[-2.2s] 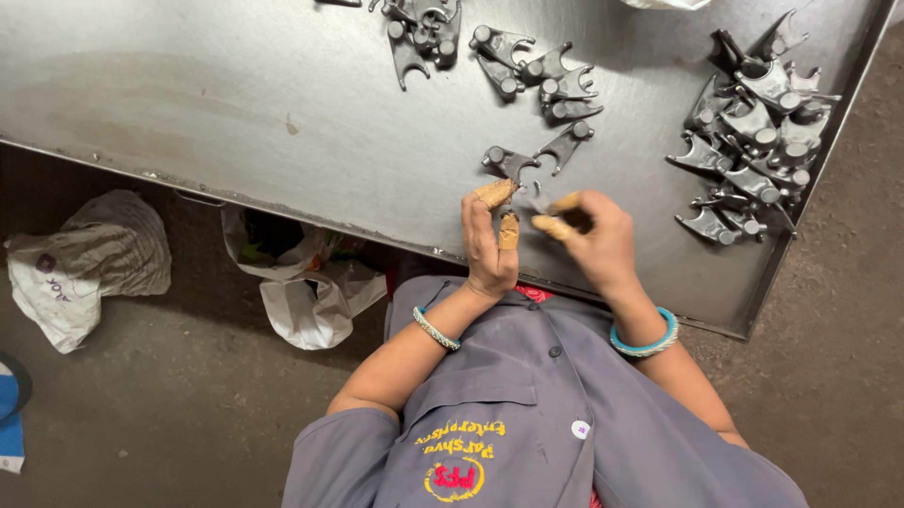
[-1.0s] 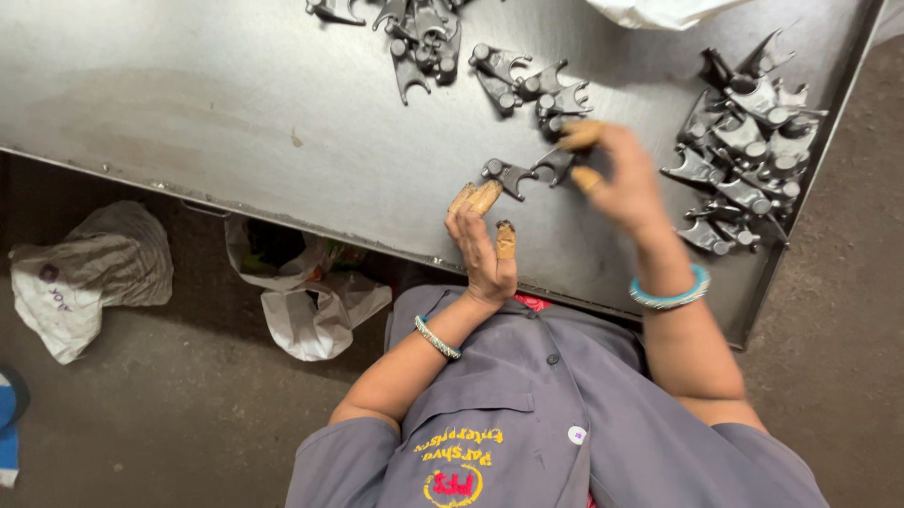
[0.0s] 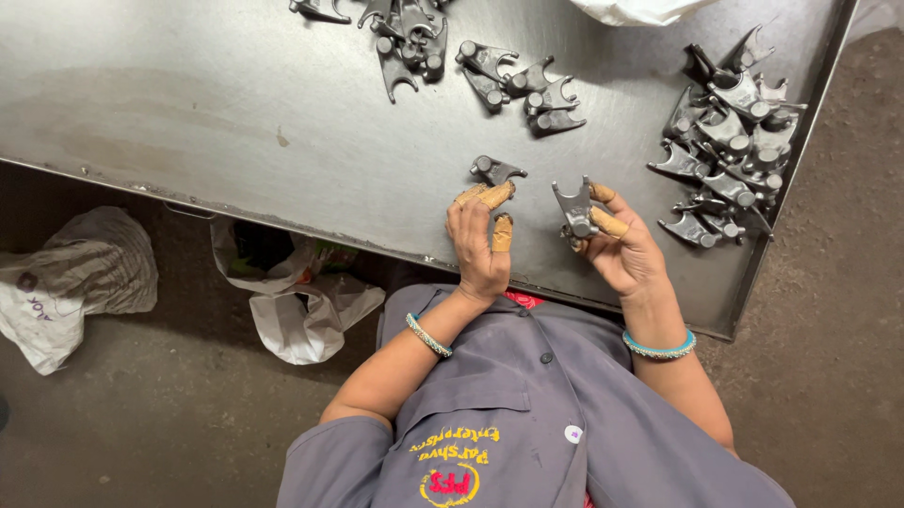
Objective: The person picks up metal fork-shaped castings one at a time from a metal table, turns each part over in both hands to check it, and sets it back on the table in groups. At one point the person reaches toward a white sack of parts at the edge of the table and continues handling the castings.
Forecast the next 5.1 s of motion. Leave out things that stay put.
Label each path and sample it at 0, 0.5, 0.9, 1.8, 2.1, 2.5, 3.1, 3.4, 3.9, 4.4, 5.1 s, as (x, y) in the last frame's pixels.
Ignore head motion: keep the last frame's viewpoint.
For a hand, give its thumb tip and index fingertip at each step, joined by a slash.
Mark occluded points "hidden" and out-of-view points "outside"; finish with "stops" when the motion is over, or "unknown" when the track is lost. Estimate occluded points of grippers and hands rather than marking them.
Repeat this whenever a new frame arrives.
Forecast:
metal fork casting: (575, 209) (553, 215) (553, 233) (555, 237) (574, 195) hidden hidden hidden hidden hidden hidden
metal fork casting: (496, 171) (496, 171) (496, 171) (496, 171) (496, 171) (492, 169) (509, 200) (401, 179) outside hidden hidden
heap of metal fork castings: (410, 35) (410, 35) (410, 35) (410, 35) (410, 35) (410, 35) (410, 35) (410, 35) (410, 35) (410, 35) outside
left hand: (505, 233)/(495, 202) (531, 233)/(517, 202) (532, 234)/(522, 222) (532, 233)/(523, 218) (510, 227)/(498, 200) (497, 238)/(463, 206) (518, 204)/(501, 184) (388, 169)/(384, 162) outside outside outside
right hand: (598, 211)/(591, 189) (589, 213)/(579, 203) (585, 206)/(563, 217) (584, 215)/(565, 221) (595, 184)/(590, 182) (488, 189)/(486, 145) (527, 219)/(530, 182) (517, 215)/(521, 152) (519, 217)/(516, 151) (524, 218)/(520, 151) (521, 223)/(521, 158)

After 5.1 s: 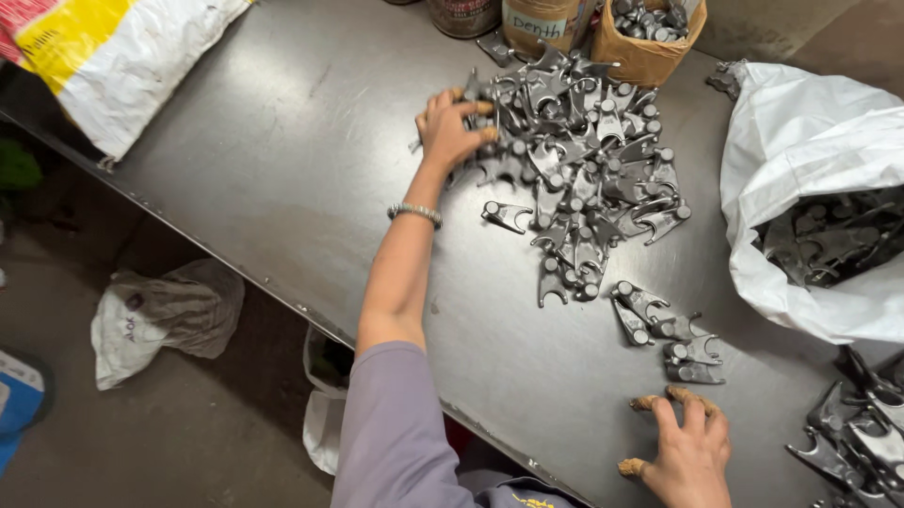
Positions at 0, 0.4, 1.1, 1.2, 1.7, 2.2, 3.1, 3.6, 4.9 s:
heap of metal fork castings: (572, 155) (583, 191) (595, 180) (596, 182) (603, 247) (617, 262) (596, 315) (587, 321) (587, 352)
left hand: (504, 134)/(495, 104) (540, 281)/(539, 249) (583, 54)/(509, 13) (576, 67)/(524, 38) (582, 269)/(575, 242) (656, 95)/(612, 16) (616, 255)/(602, 239) (702, 183)/(685, 134) (695, 149)/(663, 110)
right hand: (627, 472)/(643, 403) (628, 475)/(644, 406) (629, 470)/(643, 393) (625, 470)/(643, 397) (629, 470)/(651, 403) (628, 469)/(645, 399) (638, 470)/(649, 405) (633, 470)/(649, 409) (625, 470)/(649, 423)

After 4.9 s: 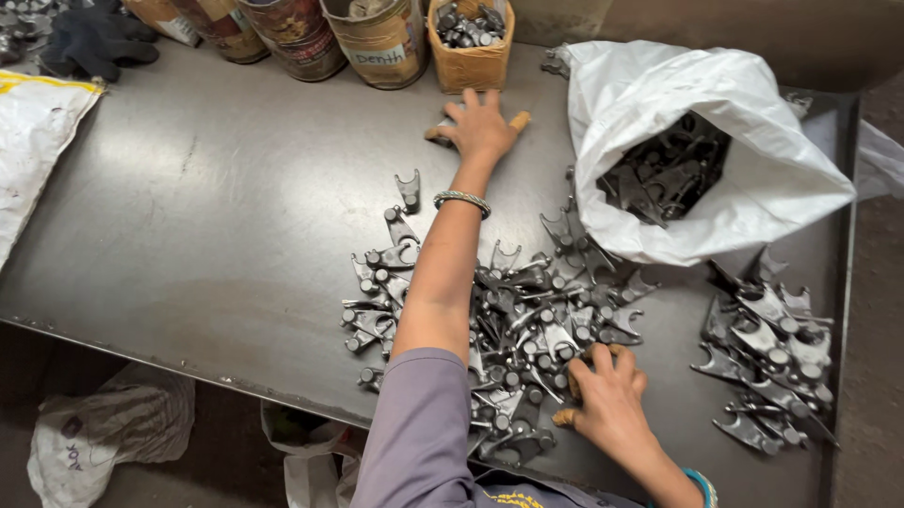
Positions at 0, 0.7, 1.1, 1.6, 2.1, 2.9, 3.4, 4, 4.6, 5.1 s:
heap of metal fork castings: (501, 325) (507, 347) (519, 362) (495, 356) (504, 339) stops
metal fork casting: hidden hidden hidden hidden (651, 387) (664, 413) (637, 453) (629, 442) (615, 472) hidden
left hand: (533, 117)/(498, 91) (593, 308)/(603, 296) (551, 415)/(552, 385) (520, 465)/(500, 398) (519, 433)/(506, 365) (506, 393)/(506, 322) (602, 433)/(599, 411) (594, 429)/(600, 426) (608, 467)/(600, 456) (637, 383)/(631, 350)
right hand: (561, 421)/(570, 371) (569, 439)/(578, 408) (682, 347)/(671, 308) (654, 406)/(642, 385) (651, 434)/(685, 393) (660, 431)/(707, 399) (657, 468)/(684, 438) (658, 460)/(648, 436) (630, 474)/(620, 467) (644, 446)/(664, 414)

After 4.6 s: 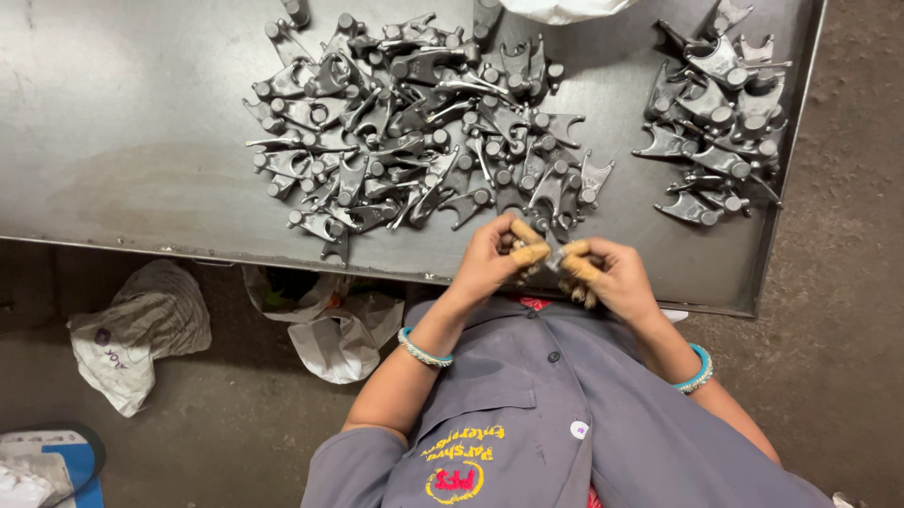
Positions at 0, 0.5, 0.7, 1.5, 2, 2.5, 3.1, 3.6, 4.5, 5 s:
metal fork casting: (593, 179) (593, 180) (592, 206) (587, 238) (578, 235) (578, 233) (753, 107) hidden hidden hidden
metal fork casting: hidden hidden hidden hidden hidden hidden (576, 204) (563, 200) (574, 229) (578, 254)
left hand: (543, 251)/(537, 244) (544, 141)/(536, 104) (531, 173)/(524, 148) (551, 236)/(551, 202) (554, 243)/(554, 218) (553, 244)/(553, 225) (537, 228)/(529, 202) (532, 220)/(521, 195) (532, 217)/(540, 190) (564, 242)/(557, 236)
right hand: (569, 258)/(563, 256) (576, 224)/(594, 188) (576, 232)/(600, 213) (614, 233)/(609, 234) (606, 225)/(592, 233) (603, 244)/(596, 227) (732, 128)/(755, 111) (573, 207)/(573, 158) (601, 229)/(600, 210) (596, 243)/(587, 238)

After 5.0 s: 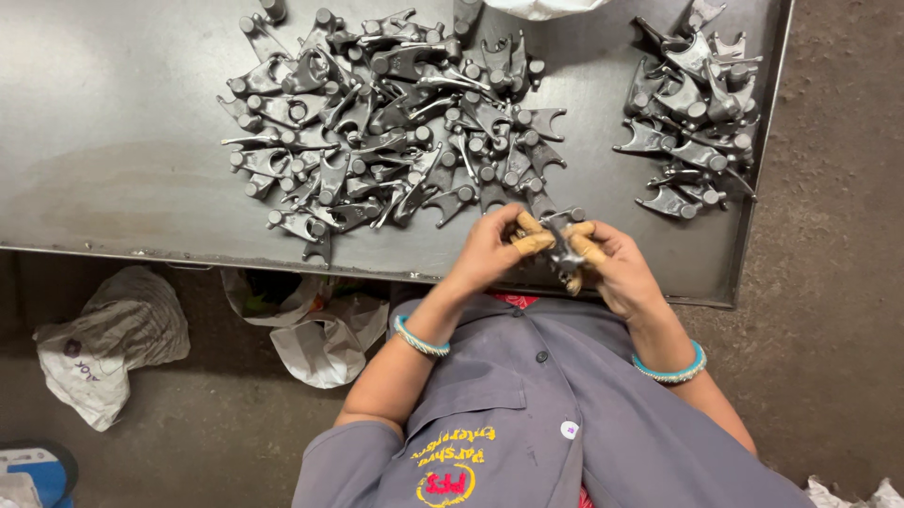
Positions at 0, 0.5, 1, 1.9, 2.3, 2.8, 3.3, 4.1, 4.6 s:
metal fork casting: hidden (554, 227) (555, 233) (553, 233) (507, 245) (264, 315) (267, 383) hidden hidden
metal fork casting: hidden hidden hidden hidden hidden (550, 203) (553, 195) (562, 204) (554, 222)
left hand: (548, 238)/(541, 233) (532, 143)/(535, 121) (526, 221)/(527, 206) (521, 223)/(528, 217) (491, 237)/(485, 233) (252, 310)/(246, 321) (255, 373)/(255, 386) (422, 199)/(415, 185) (528, 209)/(533, 202)
right hand: (580, 239)/(570, 234) (570, 241)/(578, 202) (571, 248)/(592, 215) (575, 248)/(598, 219) (540, 249)/(558, 211) (561, 226)/(552, 202) (576, 214)/(571, 197) (585, 214)/(594, 168) (575, 236)/(582, 193)

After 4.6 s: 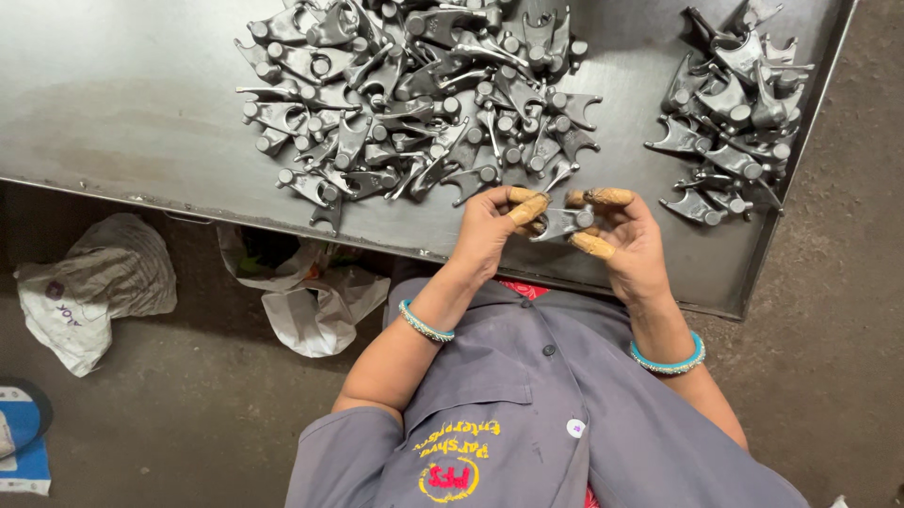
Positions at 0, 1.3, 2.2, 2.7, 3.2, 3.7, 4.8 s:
metal fork casting: (470, 182) (477, 213) (577, 209) (587, 201) (604, 204) (574, 216) hidden
metal fork casting: hidden hidden (508, 180) (521, 219) (547, 204) (540, 203) (585, 218)
left hand: (538, 205)/(543, 199) (505, 213)/(489, 195) (486, 209)/(471, 185) (523, 237)/(493, 226) (548, 248)/(528, 232) (530, 232)/(509, 219) (508, 197)/(512, 141)
right hand: (582, 239)/(595, 195) (576, 236)/(584, 217) (577, 225)/(603, 192) (577, 223)/(613, 197) (633, 204)/(611, 202) (603, 214)/(590, 218) (603, 218)/(617, 185)

